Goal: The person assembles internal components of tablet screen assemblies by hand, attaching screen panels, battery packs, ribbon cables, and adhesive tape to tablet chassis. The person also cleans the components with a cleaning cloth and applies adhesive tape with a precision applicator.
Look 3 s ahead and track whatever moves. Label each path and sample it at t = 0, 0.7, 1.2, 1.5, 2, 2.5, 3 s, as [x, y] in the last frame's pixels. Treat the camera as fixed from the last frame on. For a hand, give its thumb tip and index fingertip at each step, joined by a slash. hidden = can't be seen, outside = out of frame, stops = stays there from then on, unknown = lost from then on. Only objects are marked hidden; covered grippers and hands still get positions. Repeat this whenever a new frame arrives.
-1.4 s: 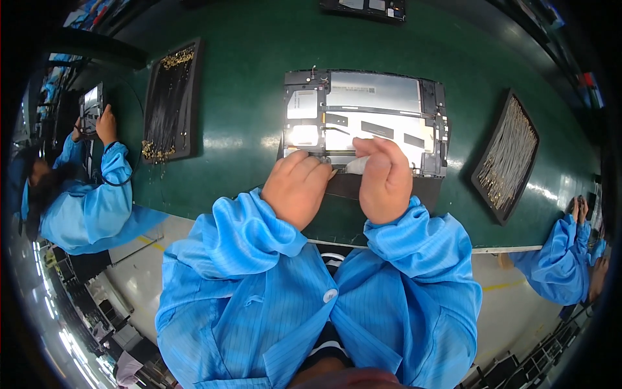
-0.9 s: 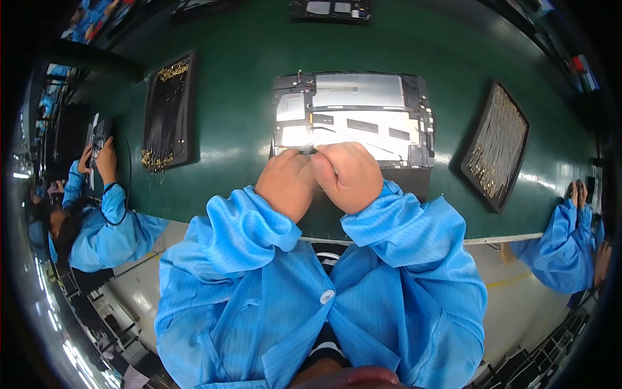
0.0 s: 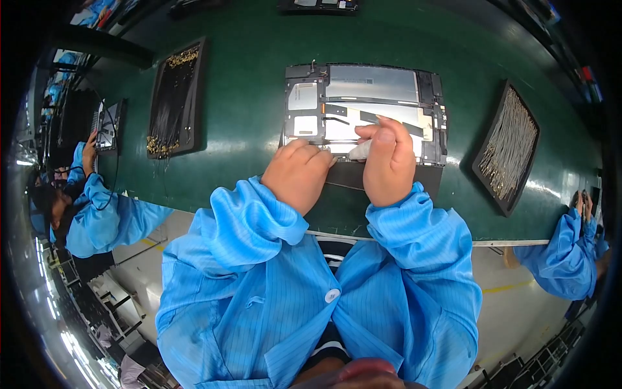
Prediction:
tablet screen assembly on black foam pad: [319, 4] [319, 4] [319, 4] [319, 4] outside [464, 7] [512, 130]
small white precision applicator: [359, 152] [408, 187] [434, 208] [436, 227] [430, 231] [417, 224] [425, 225]
left hand: [322, 167]/[327, 156] [321, 171]/[324, 164] [249, 83]/[241, 75] [251, 13]/[251, 34] outside/[254, 7] outside [473, 72]/[444, 69]
right hand: [377, 133]/[375, 121] [325, 147]/[333, 136] [443, 191]/[452, 179] [423, 221]/[436, 210] [417, 229]/[437, 208] [406, 214]/[424, 204] [412, 218]/[428, 203]

